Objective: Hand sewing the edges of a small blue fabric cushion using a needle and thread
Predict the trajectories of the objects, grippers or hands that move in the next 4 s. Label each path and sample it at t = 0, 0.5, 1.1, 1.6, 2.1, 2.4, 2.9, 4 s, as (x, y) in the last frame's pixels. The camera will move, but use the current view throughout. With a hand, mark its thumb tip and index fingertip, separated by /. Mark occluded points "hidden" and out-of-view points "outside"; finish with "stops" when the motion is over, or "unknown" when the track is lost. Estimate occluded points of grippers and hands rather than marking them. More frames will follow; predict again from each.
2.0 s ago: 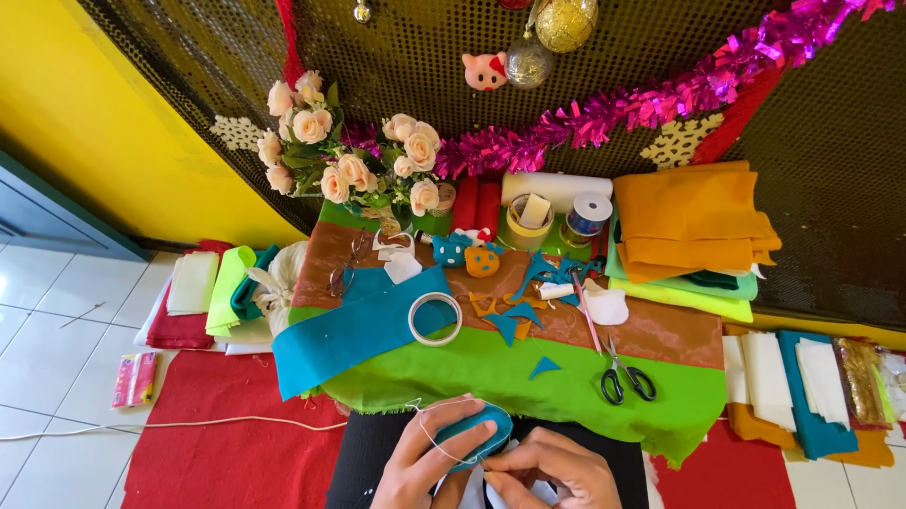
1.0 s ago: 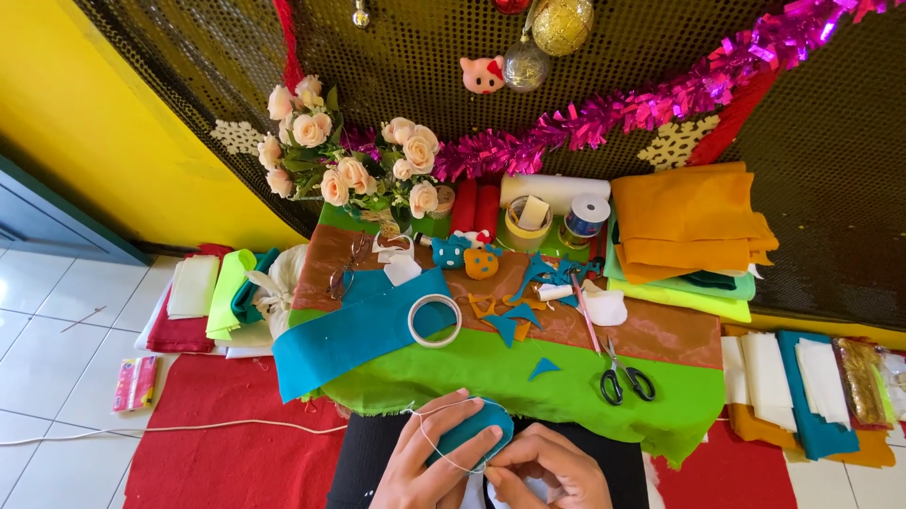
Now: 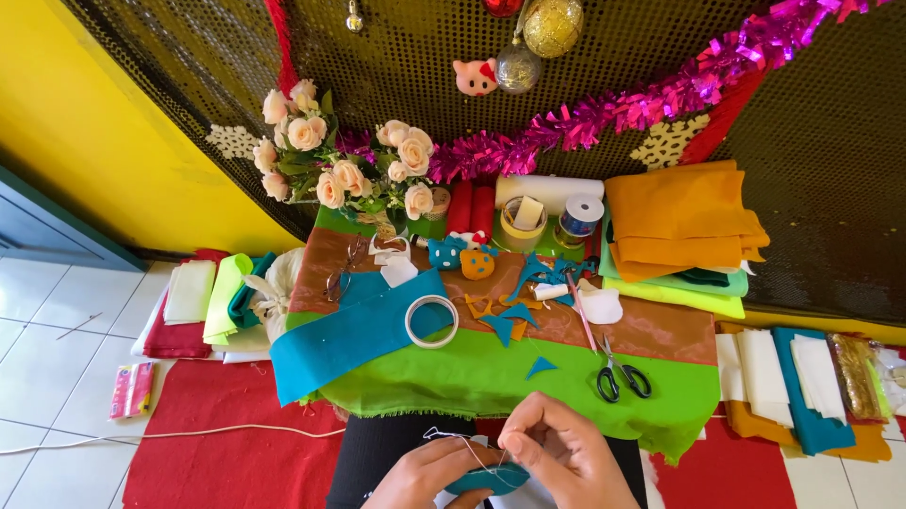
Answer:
small round blue felt cushion: (488, 479) (478, 488) (463, 460) (471, 475) (471, 455) (472, 475) (466, 468) (420, 400)
sewing needle with white thread: (504, 452) (665, 365) (854, 493) (844, 467) hidden hidden hidden hidden
left hand: (489, 498)/(496, 470) (473, 507)/(504, 468) (462, 477)/(481, 442) (468, 489)/(452, 454) (469, 462)/(459, 446) (464, 456)/(454, 449) (448, 447)/(438, 437) (432, 414)/(432, 376)
right hand: (508, 444)/(513, 449) (653, 393)/(637, 391) (879, 477)/(876, 466) (798, 477)/(801, 465) outside/(658, 502) (509, 491)/(500, 493) (499, 483)/(491, 485) unknown

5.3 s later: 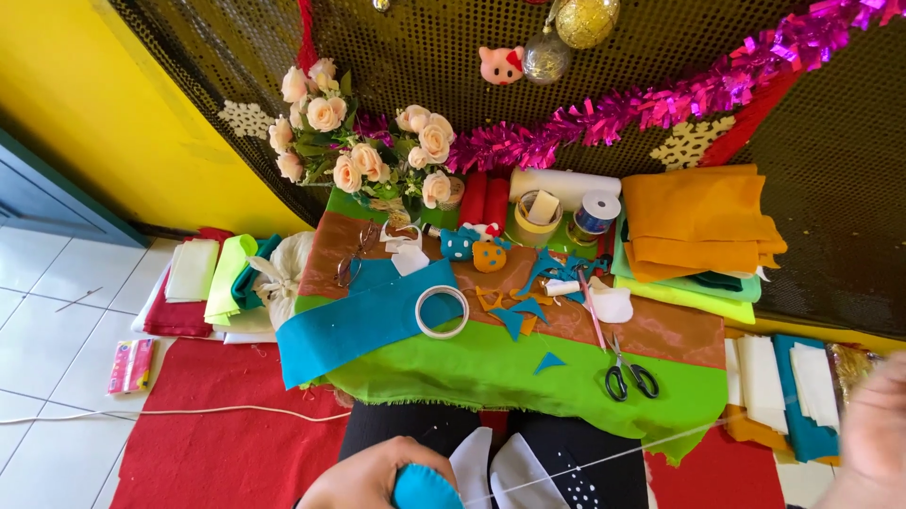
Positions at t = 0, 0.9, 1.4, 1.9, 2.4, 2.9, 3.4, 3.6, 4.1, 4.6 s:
small round blue felt cushion: (426, 491) (496, 466) (487, 443) (487, 443) (483, 434) (485, 433) (485, 439) (490, 457) (498, 471) (494, 481)
sewing needle with white thread: hidden (533, 393) (495, 465) (494, 463) (492, 458) (492, 457) (501, 451) (502, 428) (516, 445) (613, 359)
left hand: outside/(454, 496) (504, 492)/(510, 432) (496, 464)/(507, 425) (499, 462)/(509, 430) (495, 464)/(508, 433) (492, 468)/(510, 435) (499, 471)/(514, 442) (504, 485)/(514, 457) (496, 496)/(512, 461) (490, 499)/(510, 466)
right hand: outside (552, 398)/(546, 376) (504, 481)/(506, 468) (504, 481)/(507, 476) (504, 484)/(505, 475) (503, 481)/(506, 471) (516, 471)/(522, 460) (519, 450)/(508, 438) (522, 435)/(523, 437) (626, 376)/(605, 372)

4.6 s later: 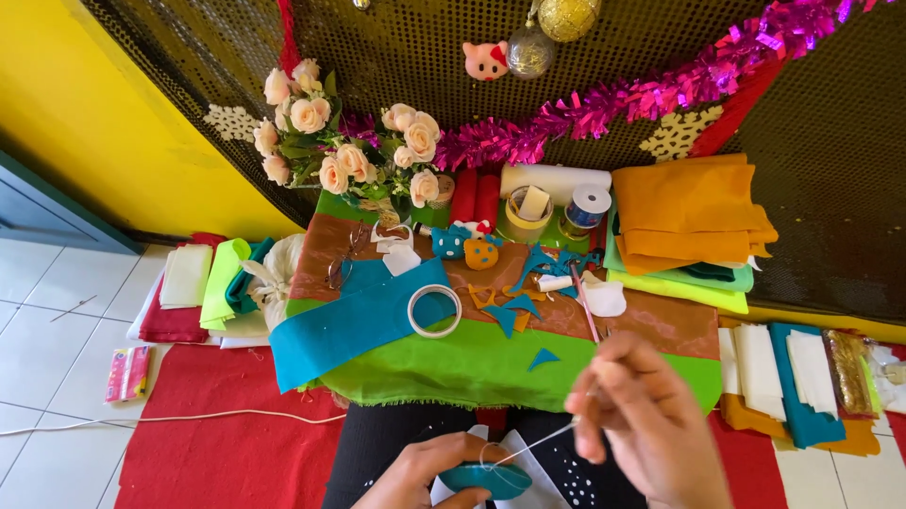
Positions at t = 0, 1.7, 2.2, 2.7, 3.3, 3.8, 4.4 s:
small round blue felt cushion: (486, 479) (467, 440) (466, 449) (452, 503) (470, 476) (463, 436) (465, 429)
sewing needle with white thread: (600, 353) hidden hidden hidden (537, 345) (489, 438) (480, 446)
left hand: (483, 497)/(502, 464) (466, 455)/(478, 417) (463, 466)/(483, 444) outside (457, 496)/(479, 431) (466, 458)/(471, 402) (465, 457)/(473, 412)

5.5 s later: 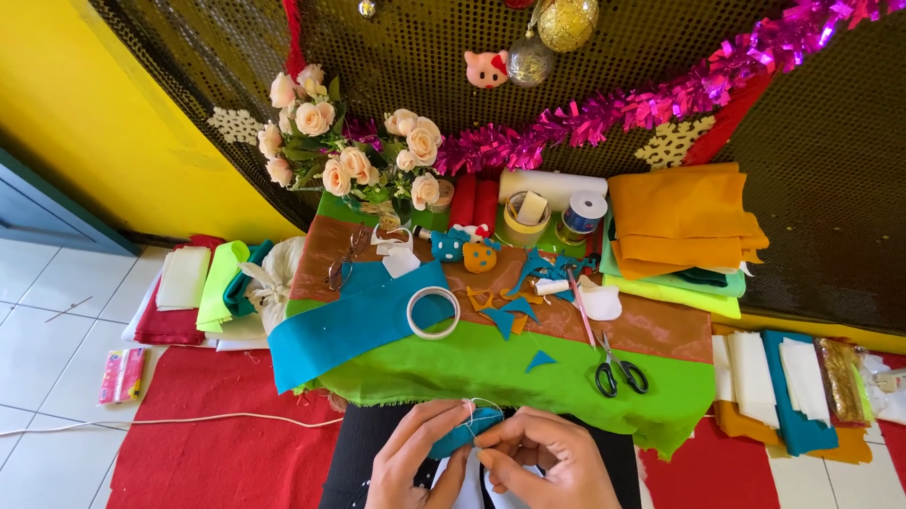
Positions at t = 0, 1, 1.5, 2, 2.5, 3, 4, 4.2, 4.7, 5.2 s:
small round blue felt cushion: (464, 430) (462, 436) (447, 438) (445, 431) (455, 424) (457, 423) (461, 425) (461, 426) (462, 447) (477, 456)
sewing needle with white thread: (474, 443) (472, 443) (469, 445) (463, 439) (464, 433) (464, 432) (469, 434) (469, 435) (477, 429) (498, 432)
left hand: (465, 459)/(472, 419) (467, 466)/(475, 430) (468, 452)/(466, 434) (458, 433)/(460, 424) (451, 425)/(451, 420) (449, 425)/(451, 420) (449, 461)/(479, 420) (450, 462)/(479, 421) (450, 479)/(478, 435) (457, 483)/(490, 447)
right hand: (486, 464)/(486, 451) (485, 463)/(484, 450) (475, 461)/(480, 460) (472, 459)/(473, 453) (474, 457)/(474, 449) (474, 457)/(477, 449) (477, 452)/(485, 441) (476, 454)/(488, 441) (484, 438)/(485, 440) (501, 428)/(506, 432)

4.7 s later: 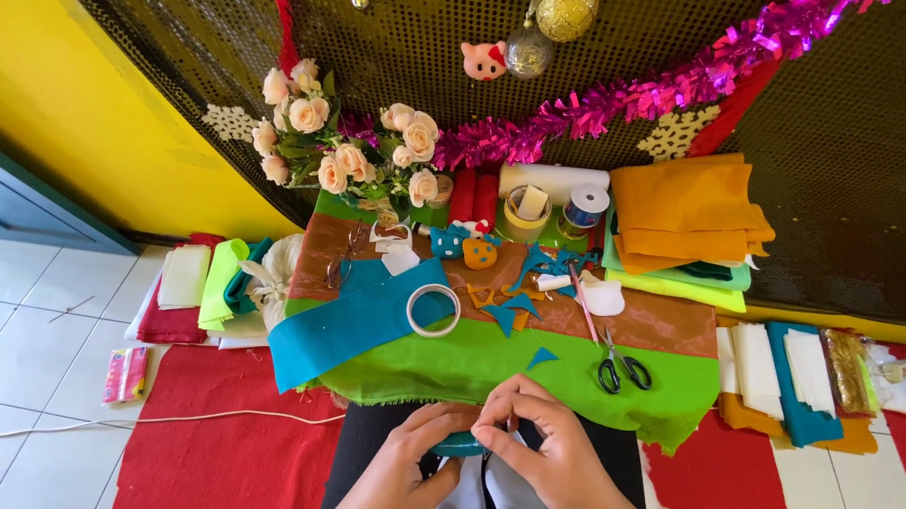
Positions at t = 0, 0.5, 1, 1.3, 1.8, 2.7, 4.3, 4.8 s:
small round blue felt cushion: (460, 444) (475, 454) (472, 462) (468, 451) (464, 437) (464, 481) (435, 423) (418, 419)
sewing needle with white thread: (474, 427) (496, 430) (588, 388) (680, 403) (791, 484) hidden hidden hidden
left hand: (449, 476)/(477, 433) (456, 481)/(488, 444) (452, 486)/(490, 449) (454, 476)/(483, 440) (455, 459)/(474, 427) outside/(481, 500) (440, 438)/(444, 404) (419, 428)/(402, 385)
right hand: (482, 436)/(483, 437) (499, 426)/(503, 430) (598, 388)/(586, 383) (684, 404)/(669, 396) (787, 479)/(791, 469) outside (852, 504)/(845, 495) unknown

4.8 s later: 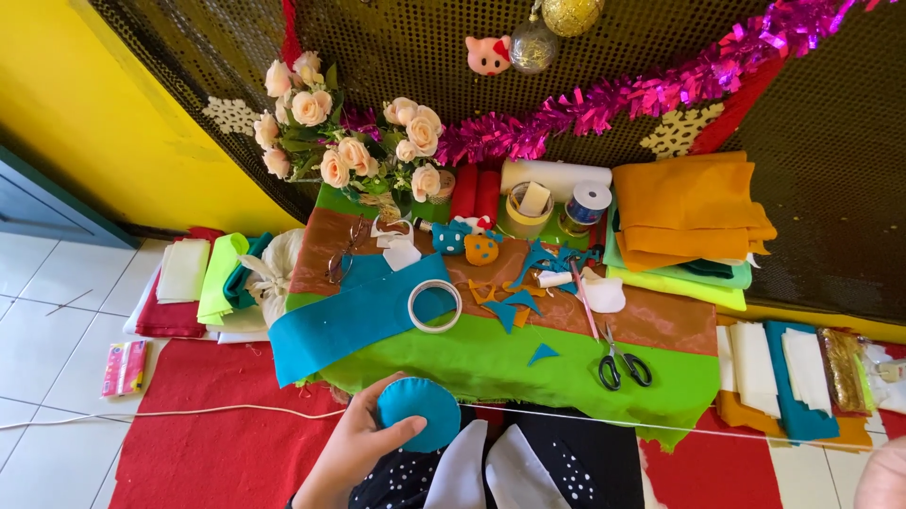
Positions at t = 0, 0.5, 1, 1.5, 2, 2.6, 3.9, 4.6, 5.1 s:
small round blue felt cushion: (419, 414) (416, 390) (422, 389) (481, 413) (477, 426) (372, 388) (409, 442) (402, 452) (395, 453)
sewing needle with white thread: hidden (855, 375) (824, 371) hidden hidden (756, 399) (803, 399) stops
left hand: (420, 423)/(403, 381) (399, 387)/(404, 364) (406, 378)/(408, 361) (477, 429)/(463, 399) (483, 434)/(474, 408) (373, 377)/(361, 353) (431, 434)/(426, 413) (413, 412)/(427, 405) (401, 439)/(413, 417)

